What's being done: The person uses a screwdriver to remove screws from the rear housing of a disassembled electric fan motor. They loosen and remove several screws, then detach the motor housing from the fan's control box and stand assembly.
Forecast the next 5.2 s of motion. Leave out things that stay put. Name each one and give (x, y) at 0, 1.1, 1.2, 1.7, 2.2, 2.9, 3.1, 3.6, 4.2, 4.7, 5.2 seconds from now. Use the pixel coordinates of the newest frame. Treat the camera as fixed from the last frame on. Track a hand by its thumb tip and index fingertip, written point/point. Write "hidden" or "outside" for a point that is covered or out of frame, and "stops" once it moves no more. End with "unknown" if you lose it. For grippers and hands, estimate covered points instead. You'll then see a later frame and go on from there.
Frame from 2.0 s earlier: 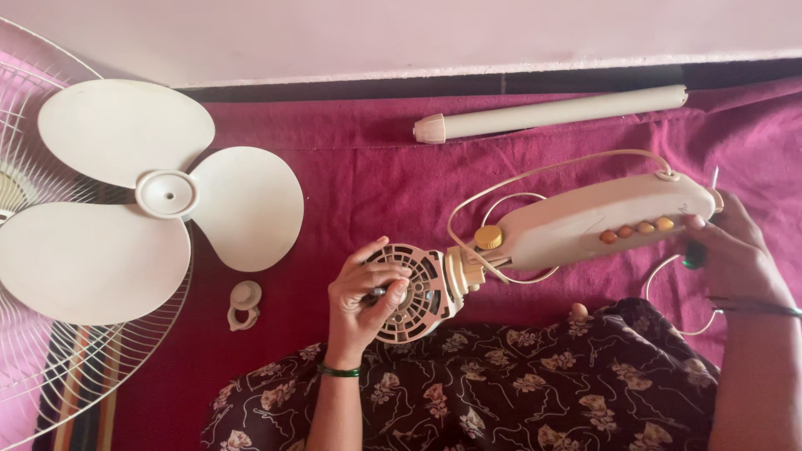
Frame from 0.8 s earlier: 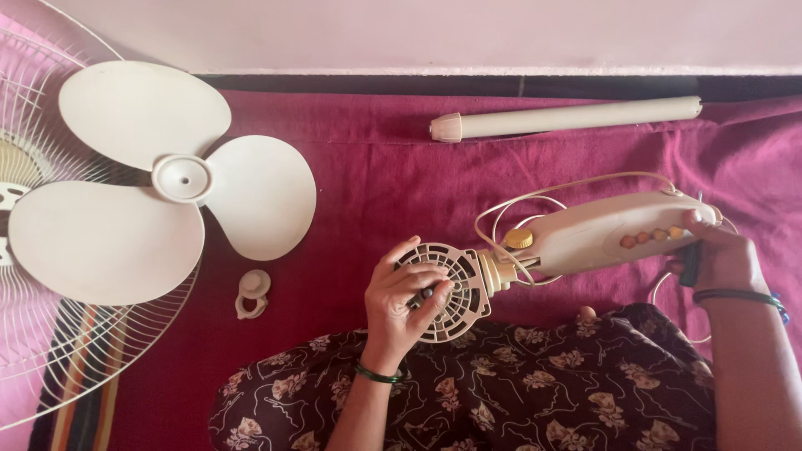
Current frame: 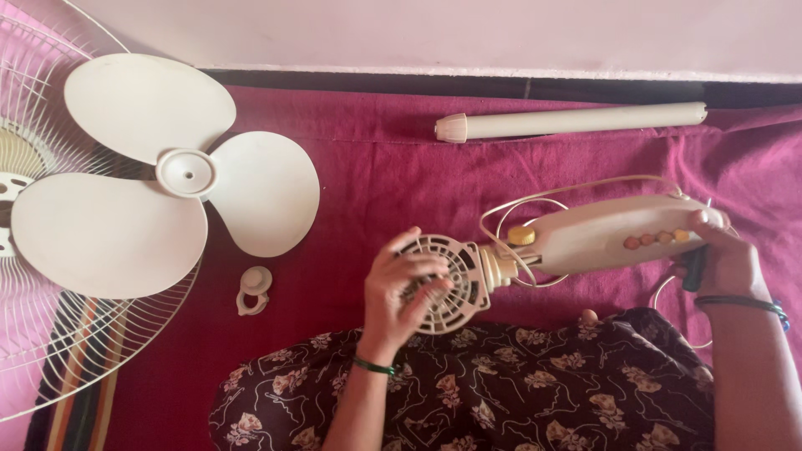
cream fan motor and control box assembly: (551, 243) (520, 199) (519, 195) (512, 180) (514, 185) (533, 195) (528, 191) (520, 187) (520, 195) (533, 174) (530, 185)
green-handled screwdriver: (694, 263) (657, 229) (655, 230) (627, 233) (510, 270) (485, 265) (486, 275) stops
left hand: (446, 280)/(440, 273) (400, 218)/(382, 199) (406, 216)/(372, 181) (450, 227)/(444, 188) (455, 218)/(457, 191) (448, 187)/(429, 160) (442, 189)/(421, 174) (437, 192)/(417, 179) (433, 202)/(415, 189) (426, 208)/(408, 188) (441, 257)/(414, 235)
right hand: (699, 215)/(684, 211) (641, 188)/(639, 195) (635, 192)/(636, 196) (609, 199)/(601, 184) (509, 269)/(497, 254) (503, 259)/(497, 242) (561, 224)/(574, 179) (558, 207)/(533, 150) (636, 147)/(630, 150) (673, 121)/(688, 112) (726, 141)/(692, 125)

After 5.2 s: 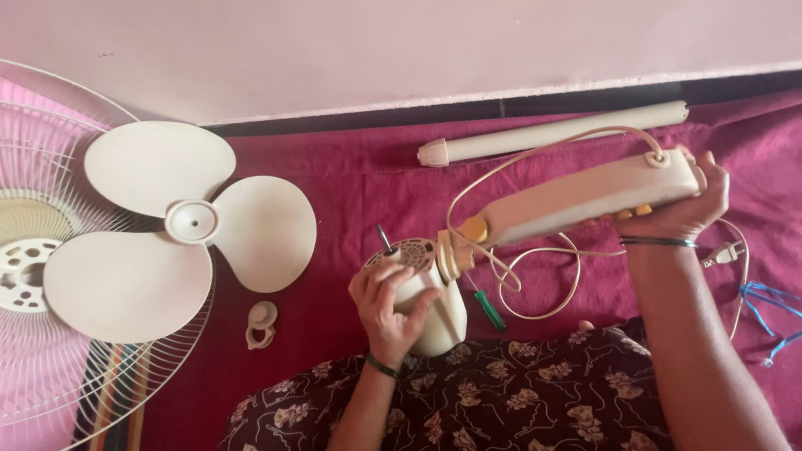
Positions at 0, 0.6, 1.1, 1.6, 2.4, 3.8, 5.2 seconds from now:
cream fan motor and control box assembly: (520, 217) (535, 276) (530, 270) (529, 293) (530, 284) (489, 252) (528, 290)
left hand: (439, 293)/(411, 273) (460, 378)/(428, 366) (447, 381)/(372, 291) (442, 380)/(382, 298) (443, 370)/(388, 311) (426, 339)/(374, 303) (466, 360)/(423, 319)
right hand: (711, 163)/(676, 148) (751, 190)/(711, 206) (753, 190)/(709, 187) (701, 247)/(694, 210) (695, 234)/(684, 209) (580, 250)/(571, 251) (495, 274)/(506, 266)

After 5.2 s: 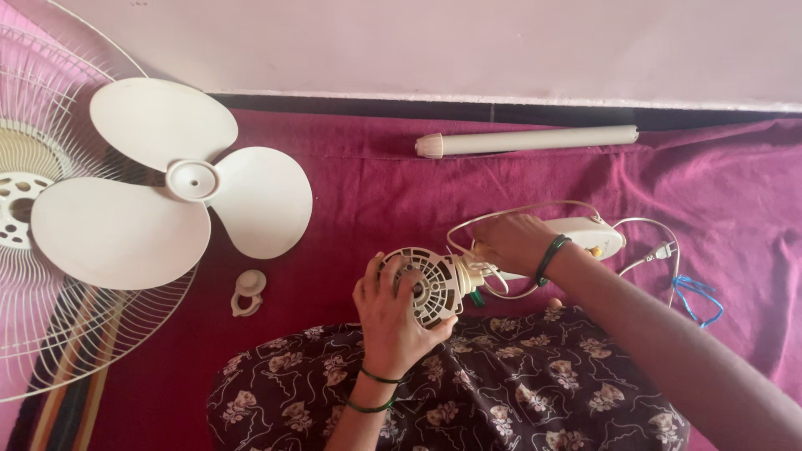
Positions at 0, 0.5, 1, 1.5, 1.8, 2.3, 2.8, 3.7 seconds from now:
right hand: (477, 248)/(484, 243) (492, 258)/(499, 255) (504, 262)/(483, 252) (495, 262)/(488, 243) (494, 265)/(486, 253) (501, 274)/(479, 243) (501, 259)/(500, 243) (560, 264)/(560, 231)

